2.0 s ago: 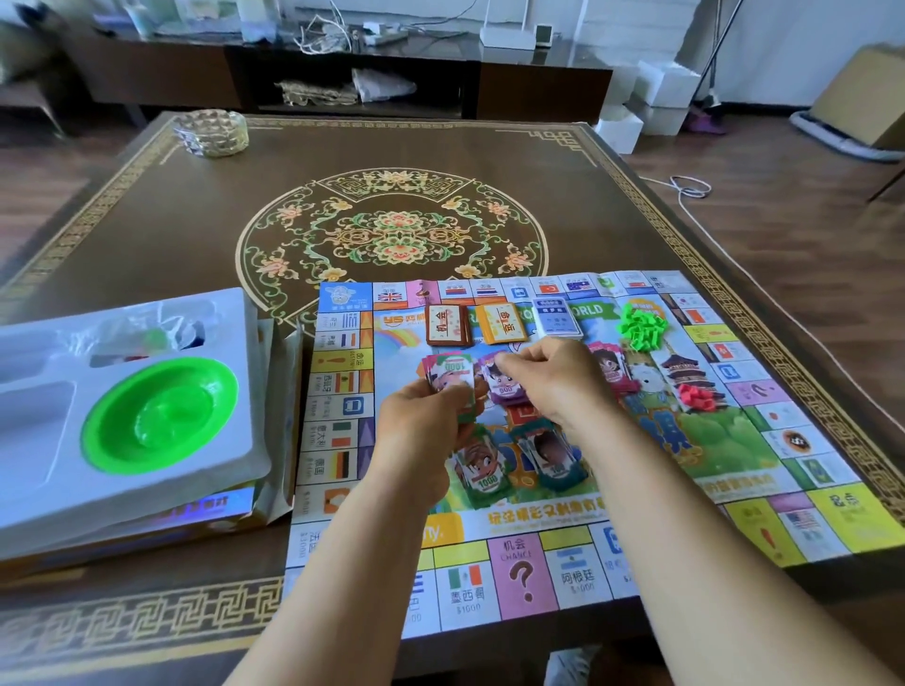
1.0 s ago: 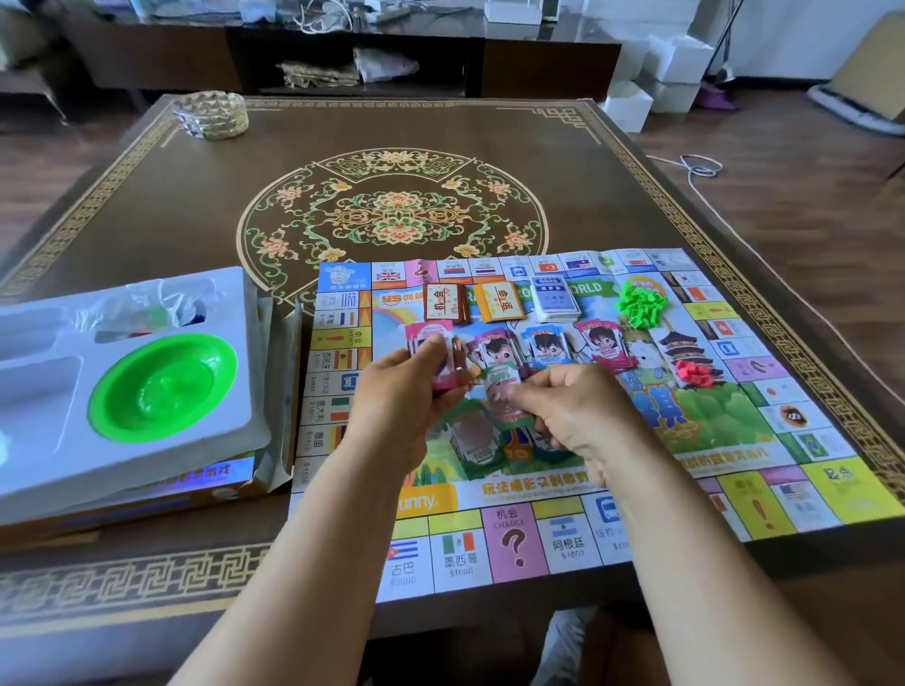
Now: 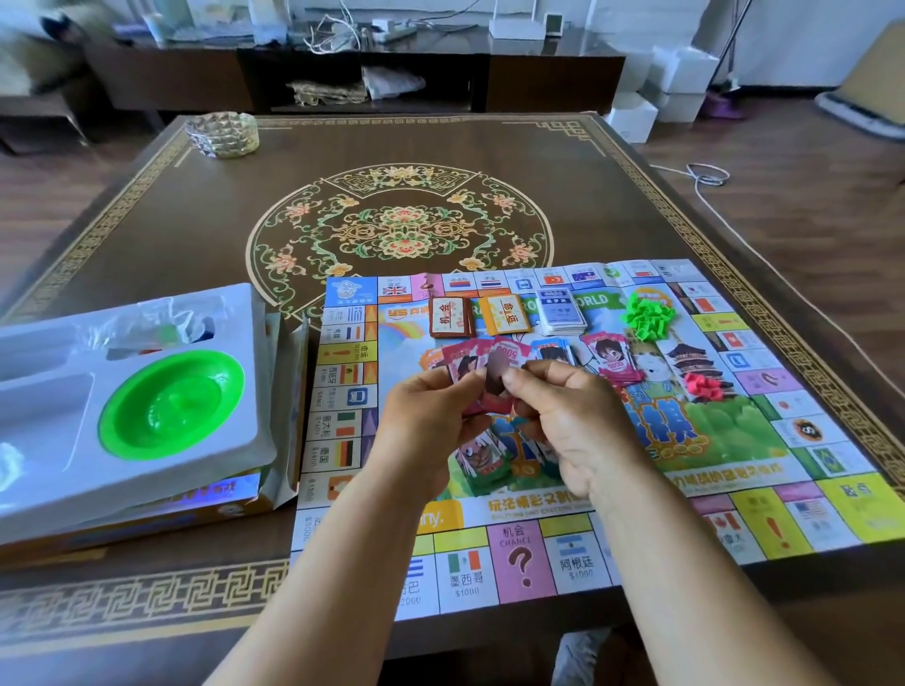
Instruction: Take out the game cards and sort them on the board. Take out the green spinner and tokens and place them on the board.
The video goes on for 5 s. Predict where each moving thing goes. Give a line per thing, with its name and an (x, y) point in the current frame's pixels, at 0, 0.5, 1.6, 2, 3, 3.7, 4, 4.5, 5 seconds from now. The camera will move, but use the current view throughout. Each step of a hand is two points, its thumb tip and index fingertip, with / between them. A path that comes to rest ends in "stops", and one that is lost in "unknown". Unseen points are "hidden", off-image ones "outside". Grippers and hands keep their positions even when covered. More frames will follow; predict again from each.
pink character cards: (485, 372) (496, 377) (545, 367) (615, 349) stops
left hand: (483, 368)/(493, 374) (482, 353)/(509, 372) (536, 359)/(545, 372) (507, 351)/(514, 369) (238, 391)/(242, 382) (120, 399)/(104, 377) (126, 399)/(98, 380) (119, 394)/(79, 388) (99, 396)/(117, 383)
right hand: (497, 365)/(504, 379) (506, 369)/(509, 381) (546, 369)/(556, 372) (616, 342)/(631, 347) (338, 378)/(329, 390) (215, 373)/(240, 338) (228, 378)/(233, 343) (212, 368)/(250, 331) (226, 364)/(224, 340)

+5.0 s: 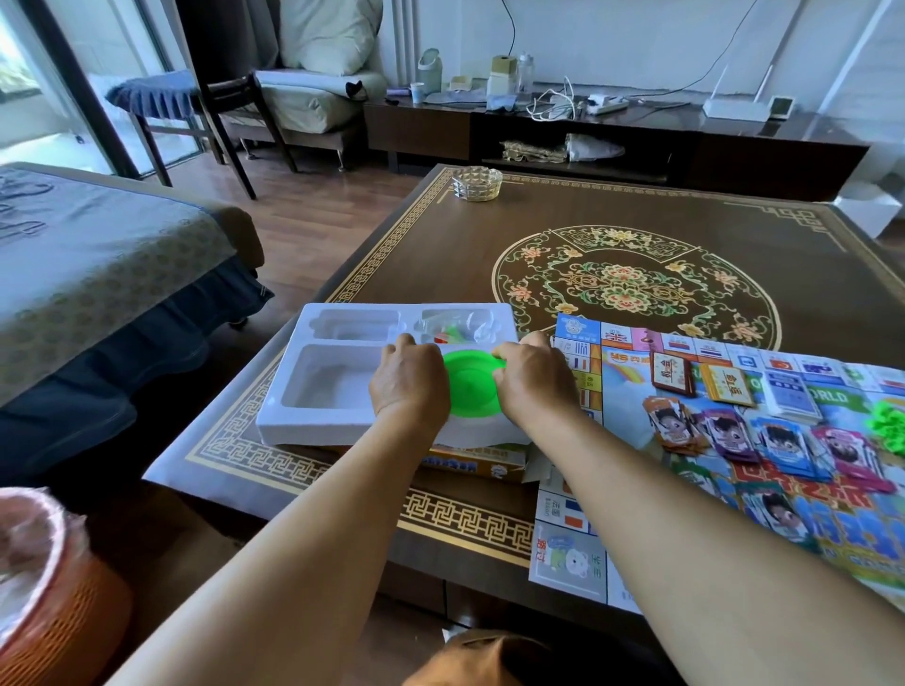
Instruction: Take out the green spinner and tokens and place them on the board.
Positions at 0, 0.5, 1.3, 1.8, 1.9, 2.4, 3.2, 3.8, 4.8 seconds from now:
round green spinner: (472, 382) (474, 381) (597, 379) (885, 511) outside outside stops
small clear plastic bag: (464, 327) (464, 327) (464, 327) (464, 327) (464, 327) (464, 327) (464, 327) (477, 331) (448, 380)
left hand: (427, 361)/(430, 355) (436, 360)/(434, 357) (551, 379)/(553, 355) (822, 508)/(815, 479) (854, 532)/(839, 499) (846, 534)/(851, 516) (580, 347)/(583, 358) (434, 329)/(447, 321) (446, 305)/(451, 310)
right hand: (507, 362)/(502, 344) (502, 360)/(504, 346) (645, 372)/(635, 363) outside outside outside (627, 347)/(626, 373) (502, 332)/(484, 300) (453, 356)/(447, 365)

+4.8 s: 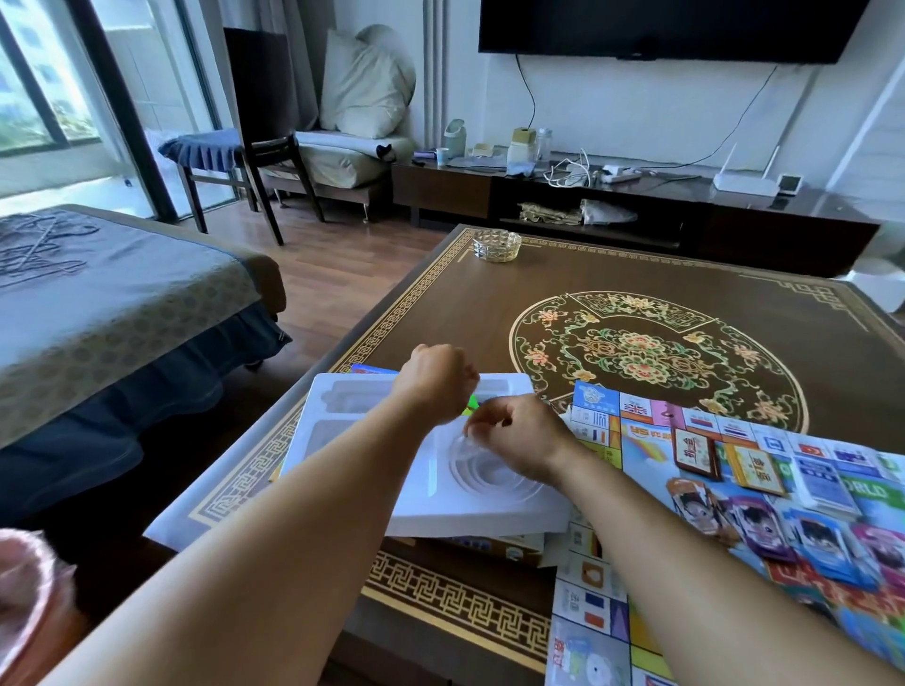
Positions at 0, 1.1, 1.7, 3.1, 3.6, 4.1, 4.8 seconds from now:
green pawn token: (471, 405) (460, 387) (533, 373) outside outside outside outside
blue pawn token: hidden hidden (565, 370) outside outside outside outside
left hand: (465, 371)/(470, 375) (447, 385)/(461, 372) (539, 386)/(538, 385) outside outside outside outside
right hand: (471, 426)/(465, 436) (483, 407)/(485, 387) (552, 380)/(550, 378) outside outside outside outside

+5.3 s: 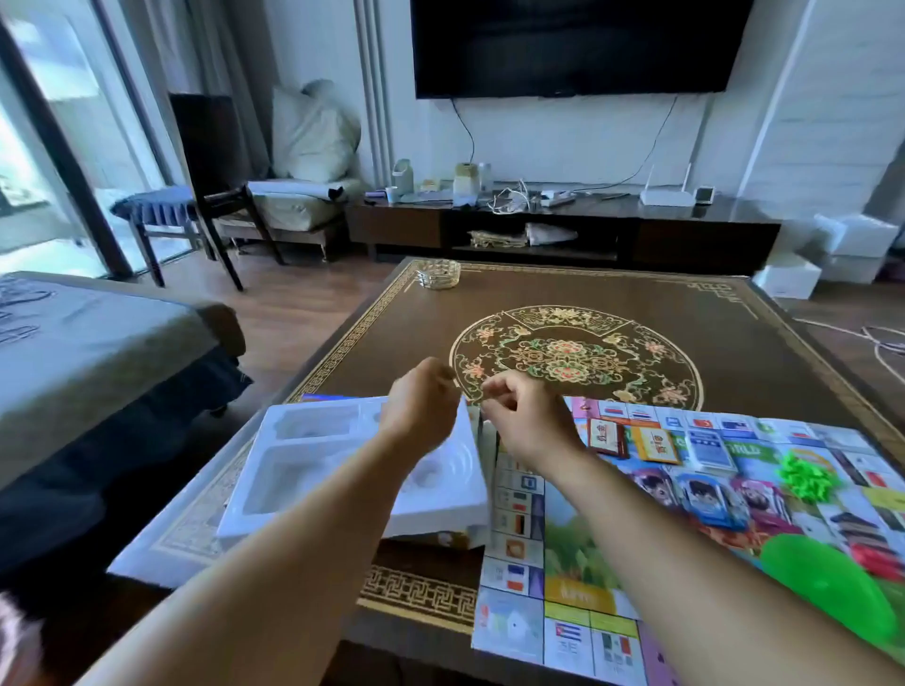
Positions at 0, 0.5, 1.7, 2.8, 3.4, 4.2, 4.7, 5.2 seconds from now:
red pawn token: (429, 429) (405, 421) (405, 372) outside outside outside outside hidden
yellow pawn token: hidden hidden (417, 386) outside outside outside outside hidden
left hand: (450, 383)/(455, 383) (399, 414)/(422, 411) (409, 379)/(411, 378) (899, 544)/outside outside outside outside outside
right hand: (482, 397)/(477, 388) (418, 411)/(412, 402) (430, 384)/(426, 385) outside outside outside outside outside

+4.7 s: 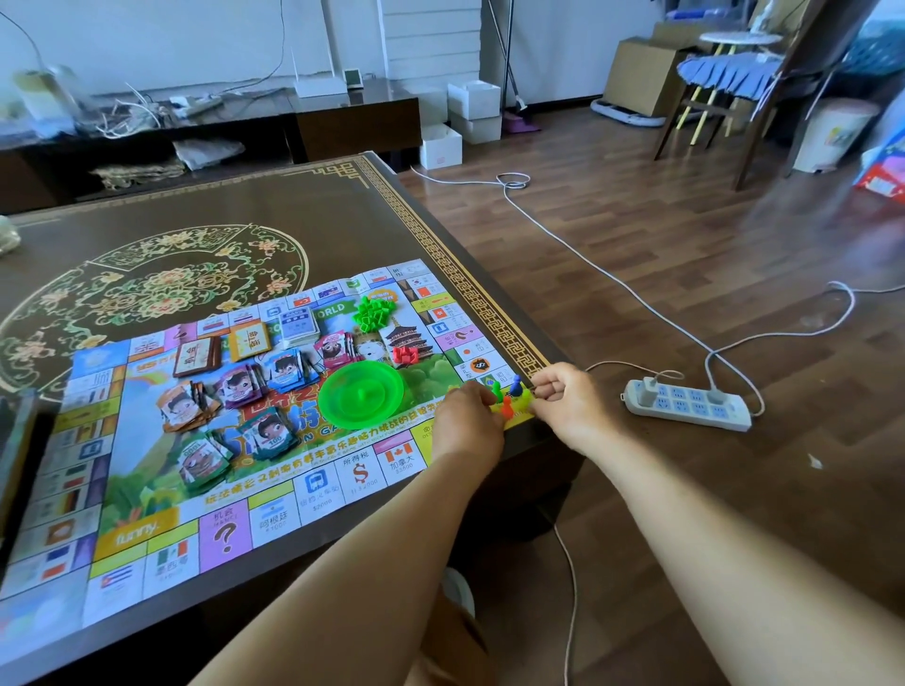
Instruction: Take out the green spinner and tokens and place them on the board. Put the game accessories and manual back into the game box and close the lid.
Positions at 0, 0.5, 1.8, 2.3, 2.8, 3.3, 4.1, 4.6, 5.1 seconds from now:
white plastic tray: outside outside outside outside outside outside outside outside (36, 473)
left hand: (498, 408)/(489, 394) (397, 333)/(404, 347) outside outside outside outside outside outside outside
right hand: (524, 406)/(528, 384) (442, 303)/(426, 344) outside outside outside outside outside outside outside

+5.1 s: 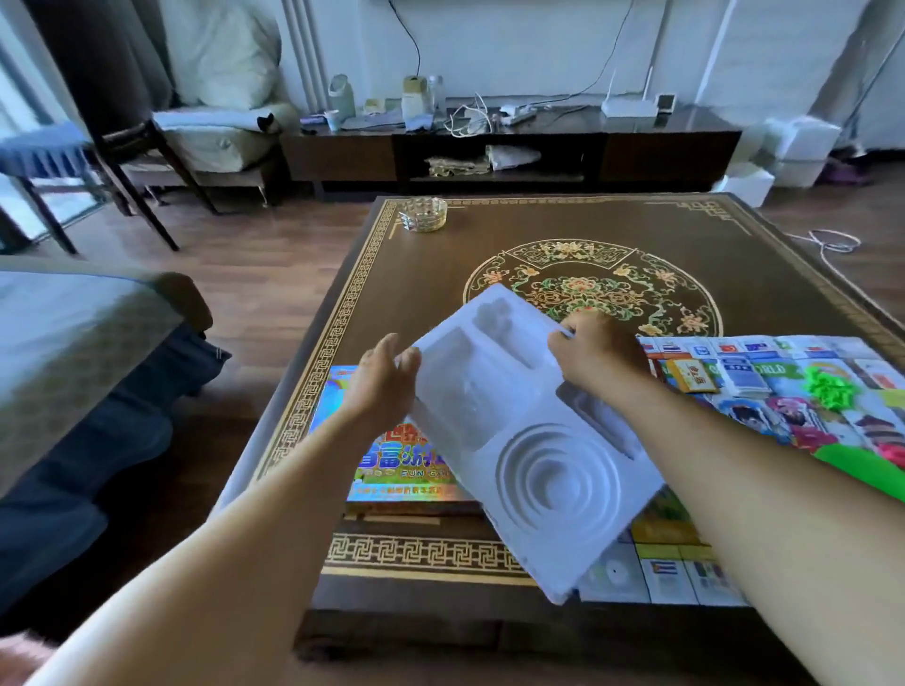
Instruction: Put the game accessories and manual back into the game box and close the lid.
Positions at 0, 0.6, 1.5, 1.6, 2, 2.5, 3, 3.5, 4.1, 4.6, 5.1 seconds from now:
white plastic tray: (526, 431) (566, 439) (589, 489) (580, 502) (529, 536) (523, 570) (496, 596) (506, 596) (525, 604) (501, 587) (465, 520)
colorful game box: (389, 446) (386, 415) (402, 392) (397, 396) (381, 398) (369, 414) (374, 420) (387, 429) (389, 433) (399, 426) (395, 418)
left hand: (411, 350)/(402, 356) (442, 420)/(426, 392) (401, 423)/(405, 385) (394, 418)/(395, 381) (375, 459)/(369, 439) (361, 481)/(360, 496) (328, 490)/(341, 494) (354, 514)/(346, 490) (356, 461)/(358, 488) (354, 482)/(364, 486) (341, 484)/(357, 485)
right hand: (563, 335)/(572, 353) (625, 352)/(633, 374) (646, 401)/(642, 415) (635, 413)/(634, 430) (586, 438)/(584, 436) (578, 473)/(576, 492) (522, 500)/(521, 522) (537, 503)/(528, 513) (574, 517)/(568, 516) (570, 505)/(568, 494) (515, 434)/(539, 428)

